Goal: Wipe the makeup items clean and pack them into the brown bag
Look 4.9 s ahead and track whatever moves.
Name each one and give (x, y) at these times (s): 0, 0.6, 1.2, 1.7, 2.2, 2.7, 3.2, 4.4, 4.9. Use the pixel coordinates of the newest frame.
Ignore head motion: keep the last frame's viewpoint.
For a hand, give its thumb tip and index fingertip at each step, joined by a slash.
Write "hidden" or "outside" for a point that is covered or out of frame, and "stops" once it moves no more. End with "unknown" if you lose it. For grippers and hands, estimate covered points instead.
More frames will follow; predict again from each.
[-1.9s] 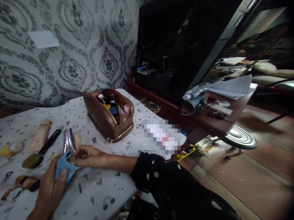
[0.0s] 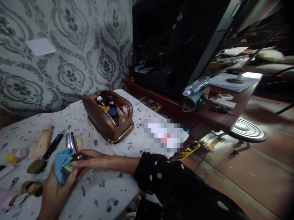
green cosmetic jar: (73, 163) (74, 163) (73, 163) (74, 166) (72, 163) (74, 163) (77, 161) (77, 156) (76, 149)
left hand: (75, 167)/(68, 159) (64, 165)/(65, 163) (62, 166)/(62, 162) (75, 168)/(68, 160) (60, 166)/(63, 162) (75, 166)/(68, 156) (68, 165)/(66, 161) unknown
right hand: (68, 168)/(66, 160) (66, 179)/(71, 160) (66, 180)/(71, 158) (66, 161)/(75, 163) (65, 179)/(73, 158) (72, 158)/(79, 160) (67, 165)/(77, 159) (72, 170)/(72, 152) (69, 159)/(73, 142)

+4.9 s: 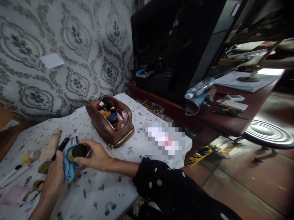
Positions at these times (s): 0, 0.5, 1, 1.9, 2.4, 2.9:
green cosmetic jar: (78, 152) (84, 130) (107, 94) hidden hidden hidden
right hand: (71, 162)/(76, 146) (79, 139)/(83, 122) (106, 96)/(109, 90) (101, 111)/(98, 105) stops

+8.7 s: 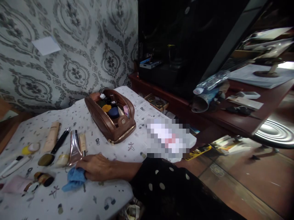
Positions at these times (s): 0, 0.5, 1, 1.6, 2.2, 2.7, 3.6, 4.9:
blue cleaning cloth: (75, 178) (75, 178) (76, 178) (73, 154) (60, 154) (48, 154) (40, 156) (70, 149)
right hand: (84, 172)/(74, 168) (84, 172)/(73, 167) (85, 171)/(72, 168) (81, 155)/(80, 152) (88, 157)/(84, 155) (92, 153)/(87, 153) (79, 157)/(81, 147) (85, 153)/(85, 148)

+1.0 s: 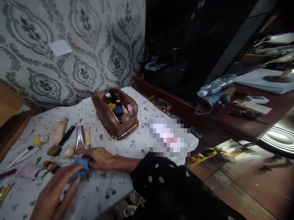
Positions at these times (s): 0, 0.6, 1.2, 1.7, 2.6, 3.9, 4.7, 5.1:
blue cleaning cloth: (81, 167) (80, 146) (67, 146) (57, 144) (51, 146) (76, 142) (54, 148) (72, 144)
small olive jar with black lid: (54, 150) (54, 150) (54, 150) (54, 150) (54, 150) (54, 150) (72, 147) (82, 145)
left hand: (75, 184)/(82, 169) (80, 146)/(83, 141) (68, 142)/(69, 141) (57, 141)/(59, 142) (50, 142)/(56, 142) (75, 144)/(78, 138) (55, 146)/(52, 144) (77, 141)/(78, 137)
right hand: (89, 163)/(78, 159) (87, 147)/(86, 144) (92, 150)/(89, 149) (96, 147)/(91, 147) (84, 150)/(86, 141) (90, 146)/(90, 143) (93, 148)/(87, 148) (80, 154)/(79, 138)

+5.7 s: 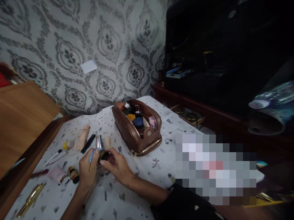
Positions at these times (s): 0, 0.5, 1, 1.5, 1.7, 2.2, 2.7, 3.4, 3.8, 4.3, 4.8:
blue cleaning cloth: (93, 156) (95, 155) (101, 159) (97, 158) (96, 159) (98, 170) (93, 155) (95, 158) (95, 169) (100, 147) (121, 132)
small olive jar with black lid: (104, 156) (103, 152) (106, 155) (102, 157) (101, 156) (102, 158) (104, 159) (102, 164) (102, 161) (110, 148) (138, 115)
left hand: (98, 150)/(96, 160) (93, 151)/(99, 147) (108, 158)/(106, 148) (101, 155)/(103, 155) (99, 154)/(102, 157) (94, 151)/(102, 158) (96, 156)/(99, 147) (98, 154)/(101, 160) (98, 151)/(102, 159) (103, 134)/(104, 140) (121, 130)/(127, 121)
right hand: (100, 161)/(103, 155) (101, 159)/(107, 149) (106, 150)/(108, 160) (101, 156)/(105, 158) (99, 161)/(104, 156) (102, 165)/(101, 151) (103, 166)/(106, 157) (98, 172)/(99, 159) (97, 171)/(99, 155) (107, 155)/(104, 141) (132, 121)/(134, 111)

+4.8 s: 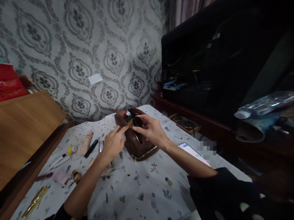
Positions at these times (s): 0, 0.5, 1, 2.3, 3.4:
small olive jar with black lid: (137, 122) (132, 114) (125, 113) hidden hidden
right hand: (133, 127)/(134, 119) (130, 118)/(129, 112) (125, 118)/(124, 114) (127, 120)/(124, 115) (128, 121)/(128, 118)

